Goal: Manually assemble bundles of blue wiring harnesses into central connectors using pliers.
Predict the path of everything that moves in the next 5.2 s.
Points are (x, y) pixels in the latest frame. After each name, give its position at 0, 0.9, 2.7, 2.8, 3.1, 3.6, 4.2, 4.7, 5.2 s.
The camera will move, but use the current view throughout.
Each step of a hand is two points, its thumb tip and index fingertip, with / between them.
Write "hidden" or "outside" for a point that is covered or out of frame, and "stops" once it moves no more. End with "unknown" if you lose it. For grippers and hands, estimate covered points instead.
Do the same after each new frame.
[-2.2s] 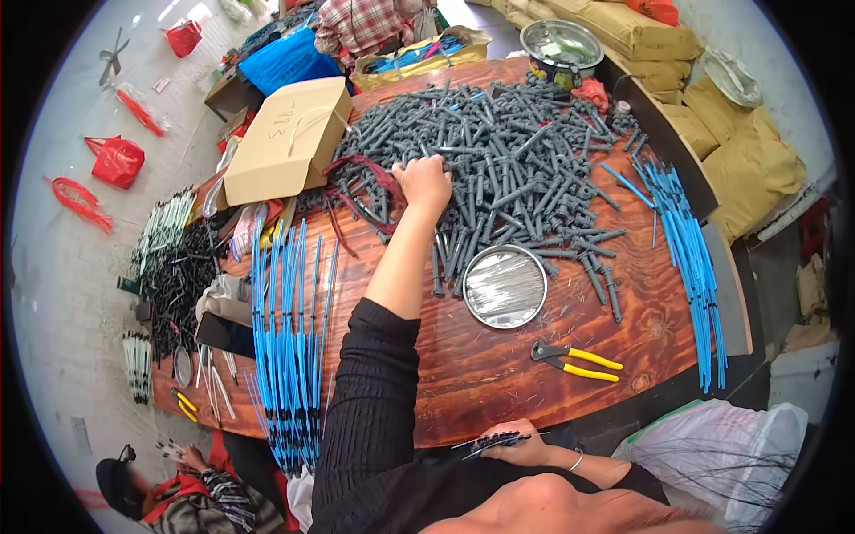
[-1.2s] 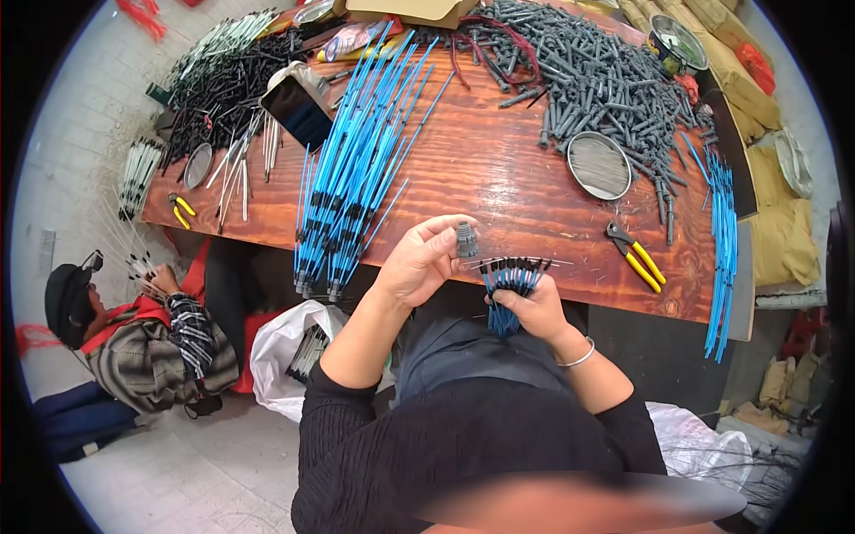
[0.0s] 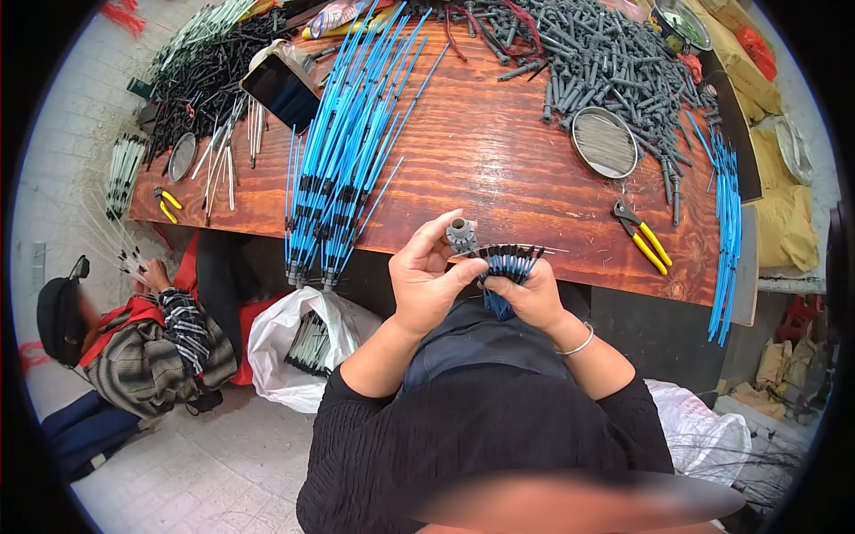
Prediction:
gray notched plastic connector: (461, 235) (470, 258) (477, 285) (477, 287) (488, 259) (470, 222) (469, 241) (470, 250) (466, 246)
bundle of blue ribs with black tips: (508, 271) (509, 280) (503, 288) (503, 289) (507, 278) (498, 253) (493, 269) (490, 272) (485, 269)
left hand: (478, 260)/(459, 209) (490, 287)/(471, 238) (465, 318)/(487, 272) (463, 317)/(486, 272) (489, 288)/(503, 249) (480, 243)/(473, 213) (482, 259)/(473, 225) (481, 265)/(479, 228) (482, 256)/(478, 231)
right hand: (487, 280)/(485, 274) (493, 284)/(484, 280) (497, 299)/(499, 299) (496, 299)/(499, 299) (488, 288)/(492, 292) (505, 265)/(509, 247) (497, 272)/(489, 259) (499, 275)/(496, 263) (496, 275)/(491, 269)

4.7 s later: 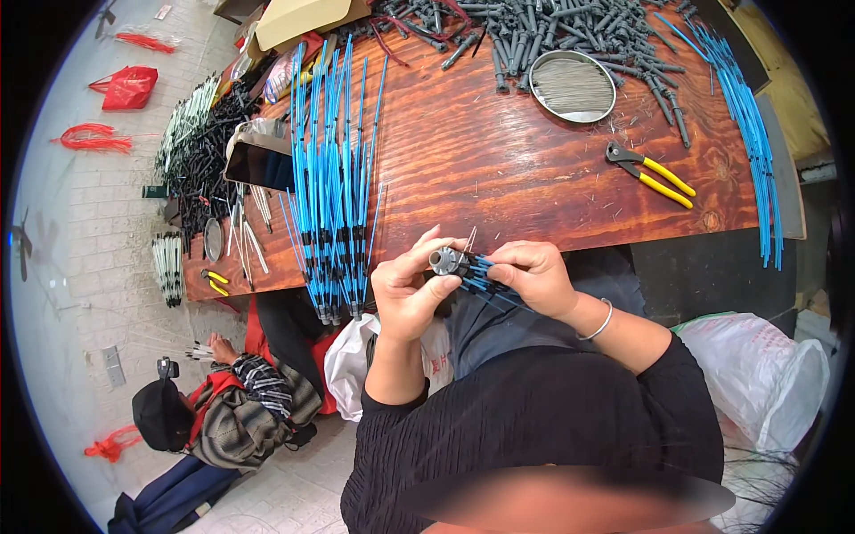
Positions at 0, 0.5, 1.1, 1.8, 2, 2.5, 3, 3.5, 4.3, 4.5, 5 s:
gray notched plastic connector: (445, 260) (440, 257) (436, 267) (438, 270) (435, 280) (473, 292) (496, 296) (501, 289) (509, 308) (500, 296) (508, 304)
bundle of blue ribs with black tips: (477, 272) (473, 270) (463, 275) (480, 284) (484, 283) (488, 288) hidden hidden hidden hidden hidden
yellow-handled pliers: (648, 174) (648, 174) (648, 174) (648, 174) (648, 174) (645, 180) (578, 265) (577, 270) (586, 330) (582, 291) (587, 321)
left hand: (458, 272)/(448, 236) (460, 261)/(449, 239) (475, 261)/(454, 250) (476, 259)/(462, 256) (471, 267)/(461, 270) (512, 286)/(491, 286) (538, 305)/(523, 273) (543, 302)/(525, 263) (547, 346)/(541, 288) (550, 330)/(531, 272) (547, 347)/(543, 287)
right hand: (491, 271)/(487, 258) (489, 271)/(485, 266) (484, 280)/(482, 277) (484, 281)/(486, 283) (573, 227)/(576, 224) (653, 213)/(653, 199) (624, 267)/(587, 239) (629, 264)/(604, 237) (623, 378)/(607, 373) (607, 331)/(610, 282) (608, 341)/(609, 319)

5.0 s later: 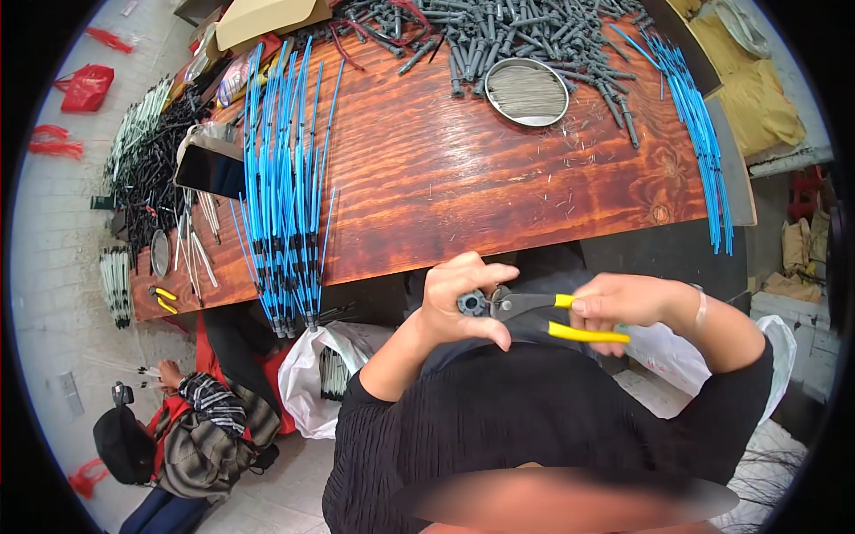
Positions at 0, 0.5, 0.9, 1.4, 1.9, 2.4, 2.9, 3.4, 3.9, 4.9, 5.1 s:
gray notched plastic connector: (472, 303) (476, 302) (478, 303) (461, 299) (452, 297) (457, 305) (455, 305) (459, 304) (460, 309) (446, 293) (452, 301)
yellow-handled pliers: (550, 314) (547, 285) (561, 282) (538, 287) (538, 287) (533, 285) (540, 300) (541, 317) (540, 325) (532, 285) (533, 306)
left hand: (515, 342)/(505, 284) (527, 330)/(502, 275) (525, 343)/(506, 278) (516, 336)/(489, 261) (500, 341)/(474, 257) (501, 354)/(491, 266) (498, 330)/(489, 284) (499, 340)/(491, 285) (497, 336)/(496, 300) (486, 344)/(479, 274) (487, 350)/(480, 279)
right hand: (573, 330)/(570, 311) (570, 283)/(582, 266) (589, 298)/(601, 277) (573, 300)/(575, 276) (567, 299)/(560, 275) (564, 287)/(562, 265) (581, 327)/(580, 301) (566, 325)/(563, 282) (572, 353)/(563, 343) (574, 302)/(564, 257) (572, 318)/(565, 281)

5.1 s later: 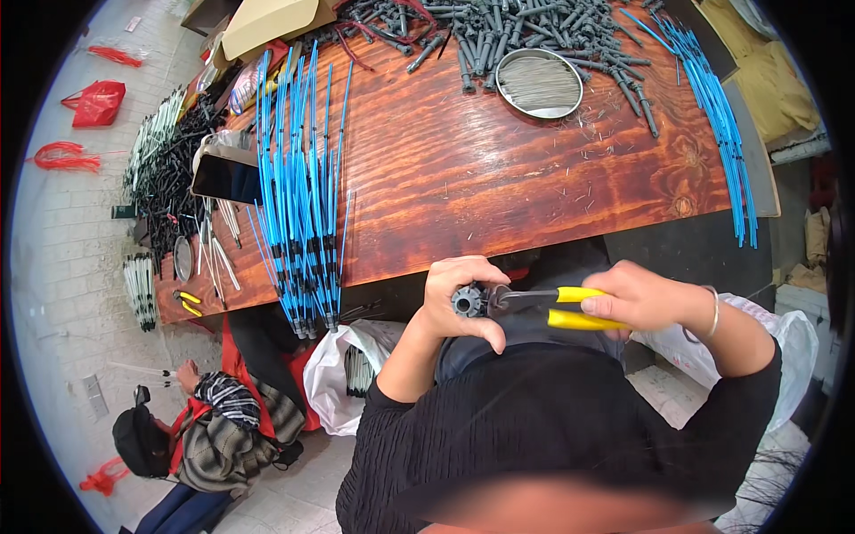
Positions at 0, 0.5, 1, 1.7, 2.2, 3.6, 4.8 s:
gray notched plastic connector: (468, 302) (477, 299) (471, 291) (470, 284) (308, 299) hidden hidden
bundle of blue ribs with black tips: hidden hidden hidden hidden (407, 297) (564, 270) (480, 295)
yellow-handled pliers: (552, 306) (549, 288) (544, 287) (550, 281) (621, 167) (632, 166) (632, 166)
left hand: (503, 352)/(497, 279) (527, 325)/(502, 285) (525, 307)/(498, 277) (528, 302)/(499, 262) (357, 283)/(352, 284) (444, 263)/(466, 258) (469, 316)/(465, 287)
right hand: (592, 319)/(584, 280) (584, 304)/(566, 269) (553, 305)/(564, 286) (567, 300)/(589, 289) (627, 184)/(650, 175) (551, 336)/(550, 311) (491, 304)/(483, 283)

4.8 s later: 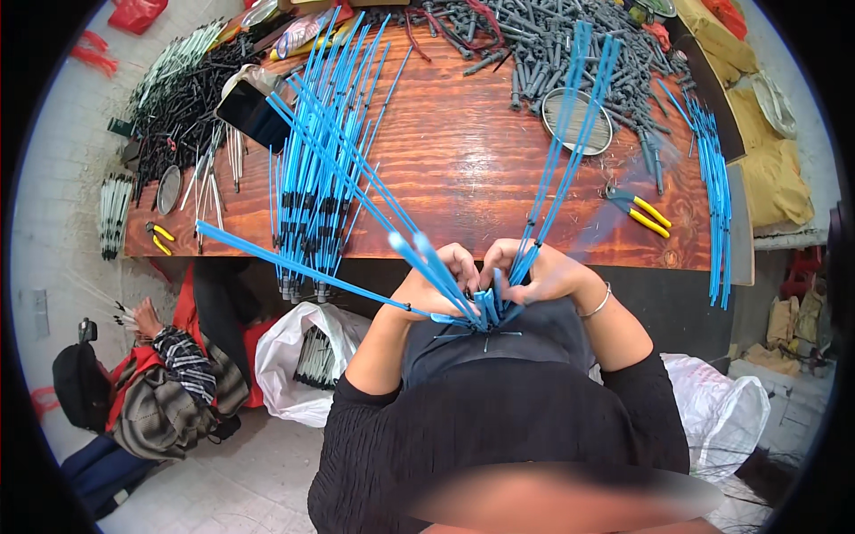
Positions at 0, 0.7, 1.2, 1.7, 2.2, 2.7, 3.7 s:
bundle of blue ribs with black tips: (489, 291) (492, 290) (501, 296) (497, 300) (498, 289) (510, 288) (535, 285)
left hand: (475, 309)/(473, 281) (483, 292)/(480, 279) (504, 317)/(493, 275) (494, 303)/(498, 275) (496, 302)/(502, 270) (503, 289)/(490, 270) (524, 305)/(509, 295)
right hand: (500, 301)/(495, 280) (503, 302)/(502, 281) (507, 296)/(514, 282) (517, 299)/(517, 268) (511, 320)/(504, 264) (501, 299)/(505, 291) (525, 307)/(530, 298)

